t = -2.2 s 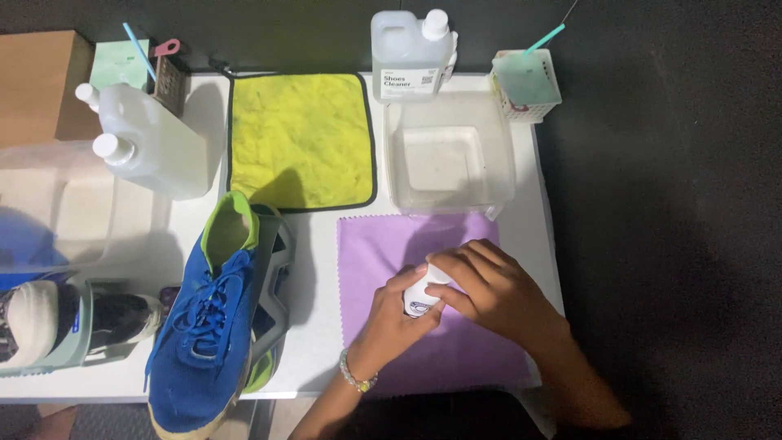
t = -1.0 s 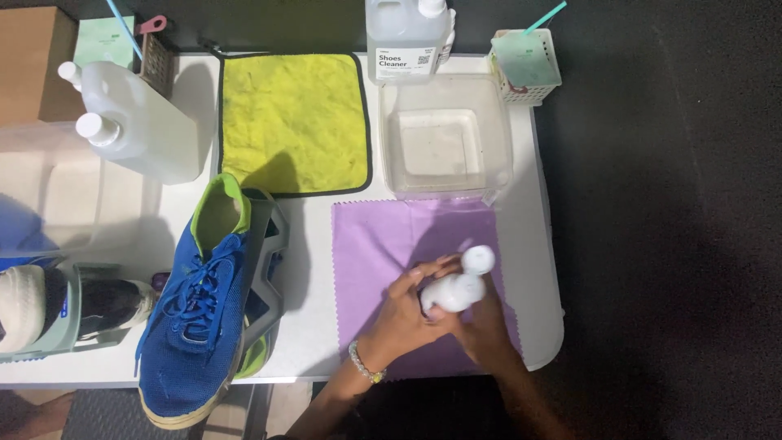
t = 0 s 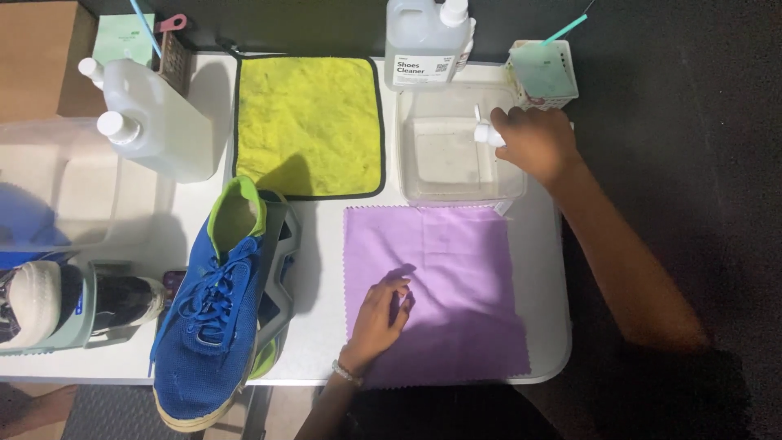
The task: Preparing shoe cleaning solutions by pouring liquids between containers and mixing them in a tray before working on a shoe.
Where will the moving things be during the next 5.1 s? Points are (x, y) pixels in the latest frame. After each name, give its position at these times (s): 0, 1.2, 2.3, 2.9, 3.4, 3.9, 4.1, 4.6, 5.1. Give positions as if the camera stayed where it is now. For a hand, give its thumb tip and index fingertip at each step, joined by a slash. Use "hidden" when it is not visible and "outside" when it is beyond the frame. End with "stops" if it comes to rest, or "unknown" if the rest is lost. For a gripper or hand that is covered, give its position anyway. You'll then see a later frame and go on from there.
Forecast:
small white and blue bottle: (499, 136) (502, 129) (502, 143) (492, 146) (495, 145) (505, 150) (518, 155) (471, 223) (465, 242)
left hand: (411, 300)/(414, 280) (407, 299)/(409, 278) (408, 299)/(409, 279) (406, 299)/(408, 280) (407, 298)/(409, 279) (400, 292)/(403, 271) (397, 246)/(400, 236) (426, 136)/(468, 113) (481, 241)/(477, 190)
right hand: (503, 144)/(508, 127) (502, 137)/(490, 132) (509, 155)/(510, 135) (495, 155)/(501, 143) (501, 153)/(500, 132) (499, 167)/(509, 156) (509, 166)/(516, 150) (473, 238)/(458, 211) (460, 254)/(450, 242)

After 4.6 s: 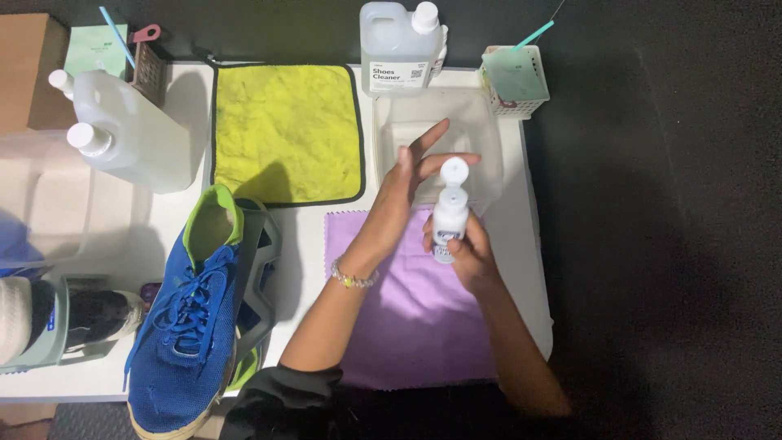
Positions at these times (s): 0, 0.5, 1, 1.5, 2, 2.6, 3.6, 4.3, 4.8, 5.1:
small white and blue bottle: (448, 225) (442, 243) (480, 184) (489, 23) (453, 58) (459, 62) stops
teal toothbrush: (532, 38) (532, 38) (532, 38) (532, 38) (532, 38) (532, 38) (537, 15) (555, 0) (535, 30) (531, 29)
mint green flat packet: (514, 76) (514, 76) (514, 76) (514, 76) (514, 76) (514, 76) (514, 76) (514, 76) (514, 76) (503, 63)
left hand: (396, 141)/(438, 117) (457, 242)/(450, 192) (404, 254)/(364, 192) (370, 307)/(356, 273) (366, 304)/(353, 270) (361, 310)/(368, 290) (356, 310)/(366, 282) (361, 301)/(365, 282) (359, 309)/(367, 280) (357, 295)/(368, 285)
right hand: (451, 239)/(437, 213) (440, 255)/(430, 244) (468, 201)/(489, 170) (472, 38)/(498, 3) (447, 70)/(461, 44) (510, 45)/(508, 15) (546, 6)/(536, 17) outside (527, 41)/(519, 53) (484, 98)/(516, 63)

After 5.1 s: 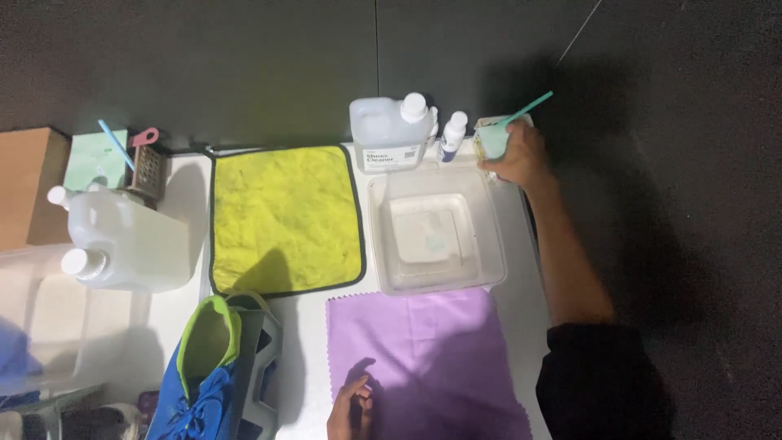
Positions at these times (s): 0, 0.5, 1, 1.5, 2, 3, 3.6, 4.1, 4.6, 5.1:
mint green flat packet: (495, 141) (512, 118) (530, 124) (512, 137) (512, 137) (512, 137) (512, 137) (512, 137) (504, 144) (501, 138)
pink shoe brush: (503, 171) (503, 171) (503, 171) (503, 171) (507, 161) (517, 172) (545, 136) (544, 171) (542, 198) (510, 161)
left hand: (363, 385)/(374, 370) (368, 406)/(372, 380) (365, 402)/(369, 381) (366, 399)/(366, 380) (367, 400)/(366, 380) (364, 405)/(365, 382) stops
right hand: (480, 166)/(508, 130) (528, 132)/(519, 126) (547, 138)/(539, 120) (496, 182)/(519, 154) (529, 154)/(540, 154) (522, 198)/(523, 201) (594, 157)/(592, 152) (506, 161)/(530, 147) (500, 168)/(518, 157) (496, 165)/(514, 158)

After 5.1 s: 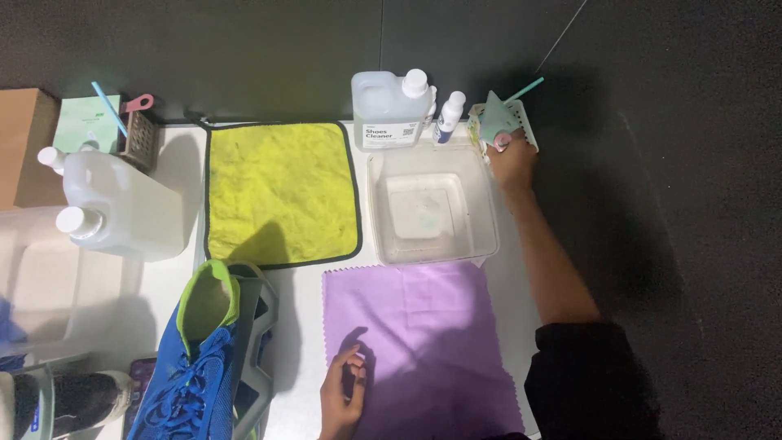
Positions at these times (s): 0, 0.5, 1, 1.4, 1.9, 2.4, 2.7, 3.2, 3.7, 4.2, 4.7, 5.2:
mint green flat packet: (497, 120) (505, 110) (506, 136) stops
pink shoe brush: (505, 143) (509, 147) (513, 151) (511, 187) (448, 222) (458, 220) (439, 209) (446, 203) (458, 208) (460, 223) (423, 220) (443, 190)
right hand: (491, 148)/(508, 141) (512, 135)/(525, 129) (505, 162)/(513, 153) (538, 148)/(512, 140) (470, 218)/(455, 209) (485, 227)/(465, 220) (461, 219)/(443, 208) (472, 212)/(449, 200) (487, 209)/(461, 210) (492, 217)/(462, 219) (443, 221)/(421, 216) (463, 200)/(441, 186)

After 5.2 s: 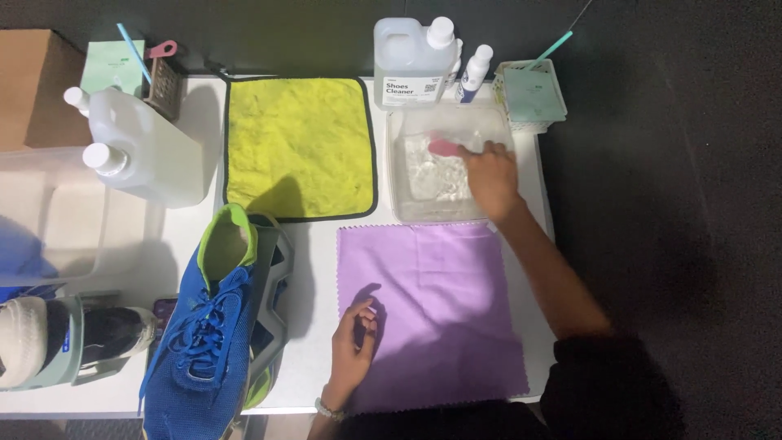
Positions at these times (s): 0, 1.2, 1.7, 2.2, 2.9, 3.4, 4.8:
pink shoe brush: (461, 152) (474, 181) (431, 180) (454, 159) (476, 179) (428, 175) (475, 174)
left hand: (370, 326)/(371, 305) (395, 328)/(380, 294) stops
right hand: (481, 162)/(459, 148) (501, 189)/(468, 180) (471, 190)/(423, 176) (482, 178)/(453, 163) (500, 180)/(490, 188) (461, 186)/(425, 174) (504, 176)/(470, 175)

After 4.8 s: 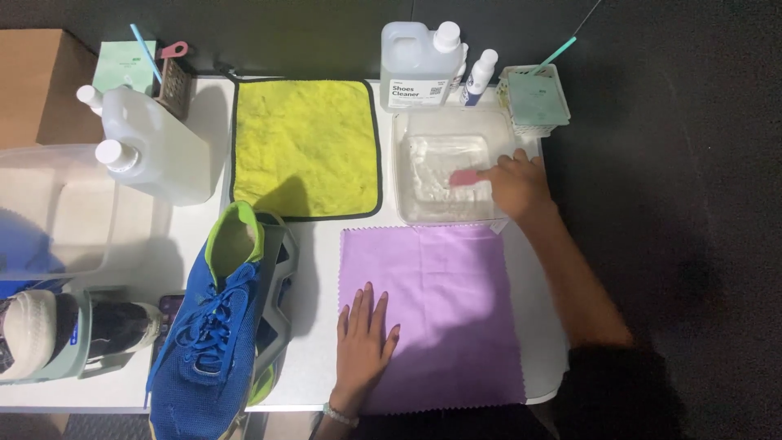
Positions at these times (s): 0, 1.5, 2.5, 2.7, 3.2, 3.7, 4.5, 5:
pink shoe brush: (481, 176) (502, 240) (543, 241) (531, 267) (489, 295) (489, 320) stops
yellow and gray microfiber towel: (305, 149) (305, 149) (305, 149) (309, 148) (306, 140) (288, 71) (421, 175) (459, 277)
left hand: (397, 327)/(385, 294) (359, 235)/(356, 229) (346, 224)/(351, 210) (342, 215)/(341, 203) (317, 178)/(320, 172) (236, 29)/(221, 1) (354, 181)/(351, 112) (298, 325)/(304, 319)
right hand: (510, 178)/(476, 177) (521, 244)/(513, 220) (536, 245)/(530, 230) (536, 275)/(527, 285) (498, 300)/(501, 301) (521, 302)/(527, 290) (502, 140)/(507, 123) (607, 277)/(583, 264)

